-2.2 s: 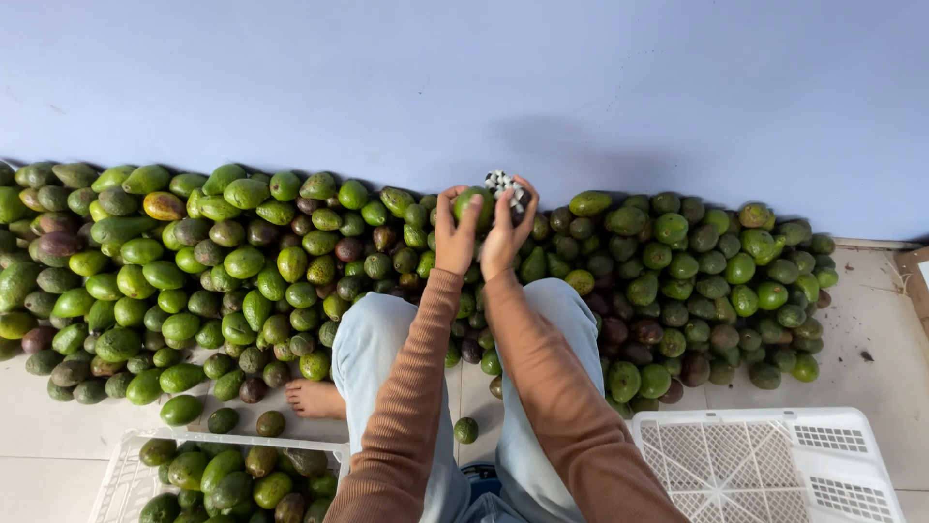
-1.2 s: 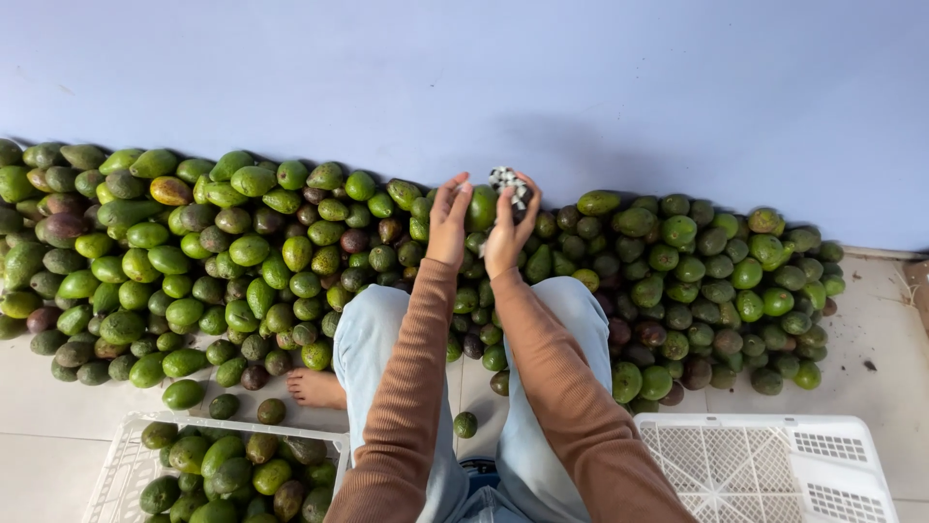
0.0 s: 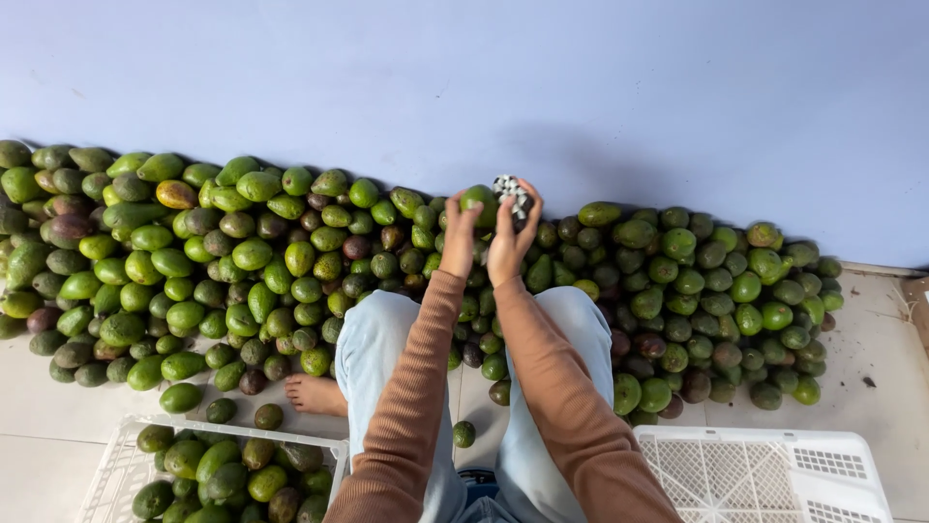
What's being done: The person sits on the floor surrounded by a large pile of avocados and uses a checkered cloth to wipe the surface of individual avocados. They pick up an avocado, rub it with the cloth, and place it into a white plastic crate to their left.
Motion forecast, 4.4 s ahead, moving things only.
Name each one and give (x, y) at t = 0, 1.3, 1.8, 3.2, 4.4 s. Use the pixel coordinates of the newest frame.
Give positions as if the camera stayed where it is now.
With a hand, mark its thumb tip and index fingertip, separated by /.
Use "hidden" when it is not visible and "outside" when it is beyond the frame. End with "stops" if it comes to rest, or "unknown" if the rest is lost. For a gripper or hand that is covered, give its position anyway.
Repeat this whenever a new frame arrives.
black and white checkered cloth: (512, 196) (489, 212) (498, 208) (489, 213) (487, 219)
oval green avocado: (478, 206) (460, 197) stops
left hand: (479, 199)/(467, 189) (456, 190)/(453, 182) (462, 192)/(452, 184) (468, 190)/(463, 185) (471, 192)/(453, 187)
right hand: (510, 196)/(520, 182) (474, 211)/(499, 179) (485, 210)/(504, 186) (481, 214)/(496, 188) (479, 215)/(494, 194)

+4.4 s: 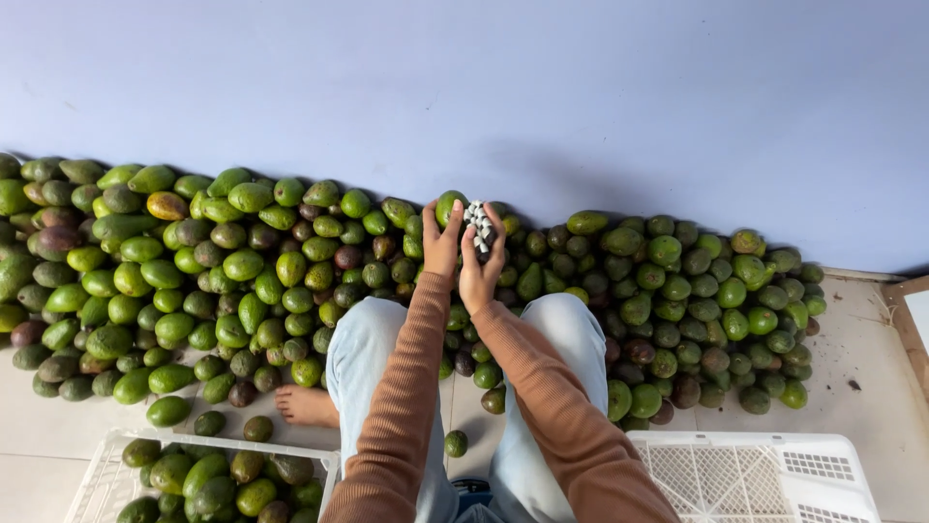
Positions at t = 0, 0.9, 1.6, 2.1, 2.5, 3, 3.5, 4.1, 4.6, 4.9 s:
black and white checkered cloth: (479, 228) (479, 229) (504, 203) (501, 207) (479, 217) (499, 210) (498, 208) (508, 204) (515, 203) (487, 219)
oval green avocado: (451, 209) (448, 215) (471, 217) (468, 216) (454, 206) (465, 211) (466, 217) (476, 219) (479, 219) (456, 210)
left hand: (463, 202)/(446, 197) (465, 200)/(457, 201) (480, 208)/(463, 194) (480, 213)/(461, 196) (460, 198)/(446, 196) (477, 204)/(466, 192) (455, 199)/(459, 197) (468, 207)/(470, 197) (488, 215)/(465, 195) (456, 200)/(449, 196)
right hand: (472, 225)/(486, 204) (470, 228)/(485, 207) (497, 202)/(514, 185) (497, 207)/(510, 188) (475, 217)/(488, 197) (490, 209)/(505, 191) (494, 209)/(506, 188) (504, 201)/(518, 189) (512, 203)/(522, 190) (482, 220)/(497, 201)

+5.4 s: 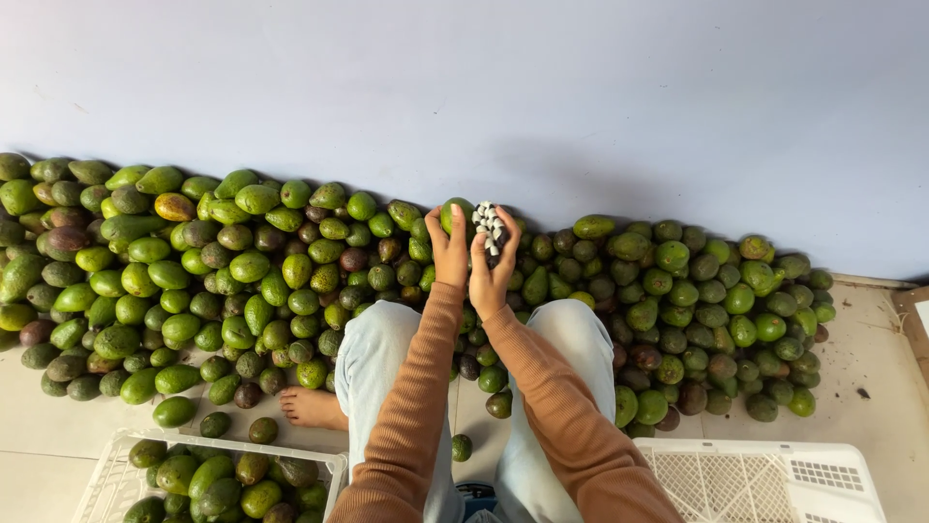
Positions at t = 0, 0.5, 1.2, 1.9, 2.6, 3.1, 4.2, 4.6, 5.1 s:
black and white checkered cloth: (488, 228) (485, 228) (517, 211) (515, 228) (589, 248) (653, 299) (650, 275) (651, 262) (588, 222)
oval green avocado: (456, 218) (452, 217) (486, 232) (453, 287) (224, 503) hidden hidden hidden hidden
pear-shaped green avocado: (536, 286) (536, 286) (536, 286) (536, 286) (536, 286) (536, 286) (536, 286) (532, 293) (496, 229)
left hand: (457, 206)/(450, 205) (461, 207)/(450, 205) (491, 217)/(487, 212) (460, 290)/(447, 259) (231, 492)/(205, 514) (255, 279)/(246, 262) (543, 302)/(524, 276) (556, 303)/(517, 286) (495, 206)/(501, 216)
right hand: (482, 231)/(498, 208) (479, 228)/(493, 209) (514, 210)/(523, 196) (547, 210)/(524, 202) (611, 237)/(594, 232) (670, 287)/(664, 284) (663, 262)/(660, 264) (669, 256)/(667, 251) (590, 215)/(599, 202)

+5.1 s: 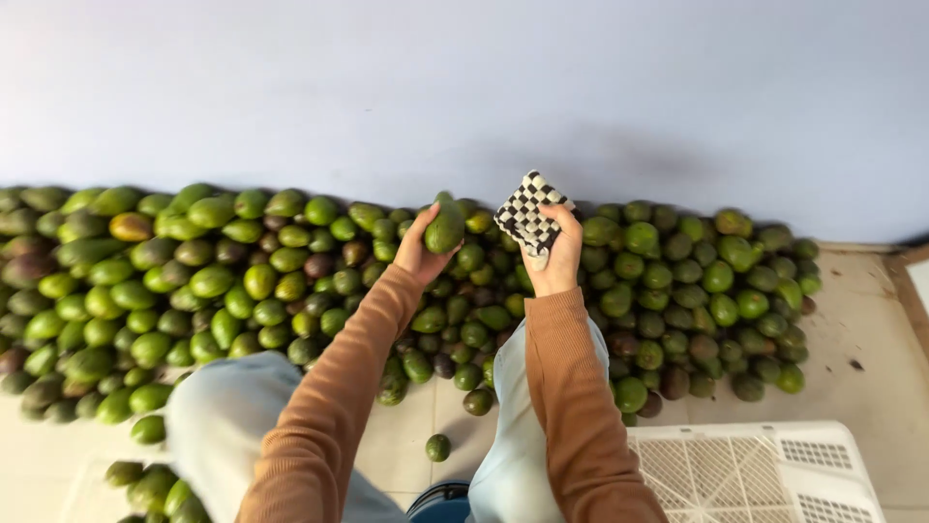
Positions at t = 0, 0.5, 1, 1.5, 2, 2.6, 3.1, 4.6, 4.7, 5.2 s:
black and white checkered cloth: (533, 212) (420, 205) (432, 208) (434, 220) (433, 228) (421, 240) (418, 229) (450, 213) (432, 225) (421, 233)
pear-shaped green avocado: (444, 225) (389, 215) (406, 221) (414, 223) (405, 218) (401, 216) (397, 225) (432, 232) (411, 222) (398, 211)
left hand: (439, 202)/(449, 212) (416, 221)/(392, 201) (424, 220)/(413, 205) (425, 219)/(418, 218) (414, 206)/(406, 202) (390, 200)/(400, 198) (402, 214)/(399, 211) (439, 224)/(436, 222) (428, 208)/(426, 209) (397, 199)/(396, 196)
right hand: (532, 206)/(545, 190) (410, 202)/(419, 185) (421, 203)/(435, 183) (426, 218)/(440, 198) (421, 233)/(436, 210) (415, 246)/(429, 218) (409, 234)/(422, 209) (446, 216)/(461, 195) (420, 232)/(440, 206) (411, 239)/(428, 214)

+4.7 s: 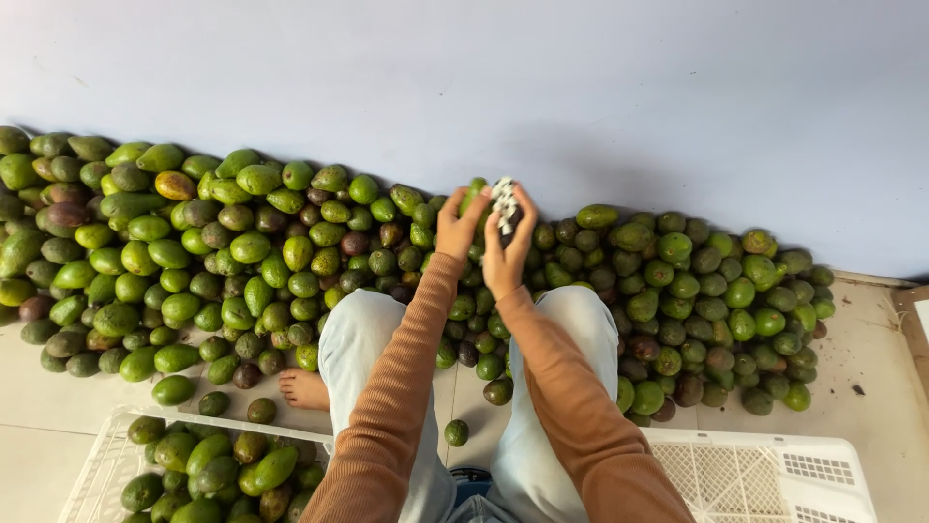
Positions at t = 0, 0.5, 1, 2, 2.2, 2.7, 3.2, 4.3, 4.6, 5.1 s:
black and white checkered cloth: (505, 205) (492, 211) (497, 208) (500, 209) (531, 195) (525, 202) (514, 203) (504, 202) (495, 212) (482, 214)
pear-shaped green avocado: (475, 202) (463, 190) (469, 192) (468, 194) (498, 211) (492, 210) (479, 198) (473, 197) (461, 191) (452, 194)
left hand: (496, 189)/(489, 191) (468, 177)/(461, 176) (474, 176)/(470, 173) (473, 184)/(469, 182) (526, 215)/(504, 196) (501, 198)/(487, 188) (504, 196)/(488, 189) (491, 181)/(483, 178) (478, 184)/(469, 183) (467, 183)/(454, 179)
right hand: (493, 210)/(515, 187) (482, 216)/(500, 194) (491, 216)/(509, 193) (491, 214)/(512, 192) (533, 192)/(539, 182) (520, 200)/(533, 187) (507, 207)/(525, 185) (501, 205)/(513, 182) (485, 218)/(507, 194) (475, 220)/(493, 194)

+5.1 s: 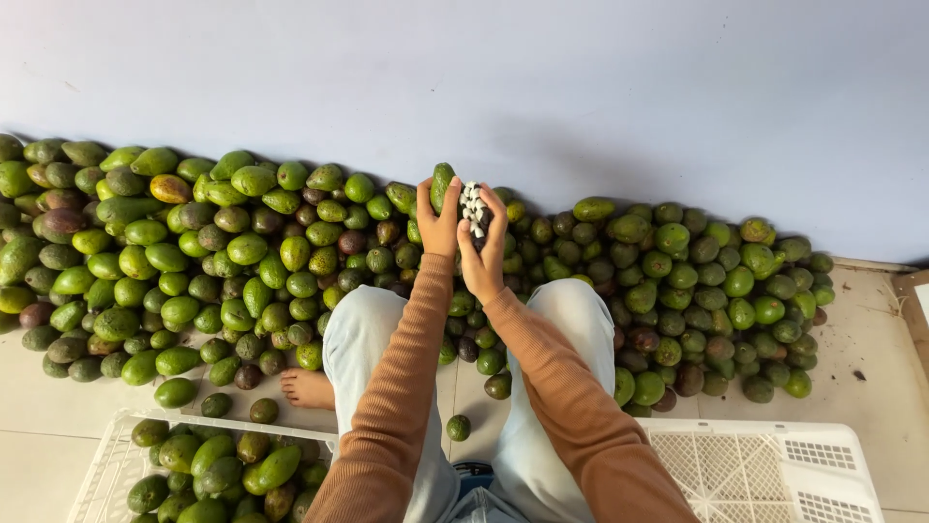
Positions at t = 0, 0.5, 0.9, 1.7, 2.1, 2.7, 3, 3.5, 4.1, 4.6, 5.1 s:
black and white checkered cloth: (473, 209) (485, 202) (473, 204) (518, 196) (518, 193) (518, 197) (510, 195) (499, 199) (510, 191) (508, 196) (517, 193)
pear-shaped green avocado: (443, 190) (455, 193) (444, 181) (488, 204) (487, 205) (489, 208) (482, 201) (472, 205) (484, 209) (481, 207) (487, 213)
left hand: (458, 179)/(445, 175) (462, 179)/(461, 180) (464, 175)/(448, 171) (487, 187)/(478, 181) (511, 203)/(482, 185) (495, 193)/(495, 191) (478, 187)/(480, 180) (492, 192)/(484, 194) (486, 196)/(489, 196) (495, 196)/(486, 194) (507, 201)/(496, 195)
right hand: (466, 216)/(483, 189) (481, 207)/(497, 183) (465, 209)/(482, 182) (510, 198)/(527, 183) (517, 191)/(524, 181) (517, 189)/(519, 181) (507, 198)/(520, 181) (494, 206)/(510, 182) (508, 196)/(518, 177) (508, 202)/(519, 185) (521, 197)/(528, 182)

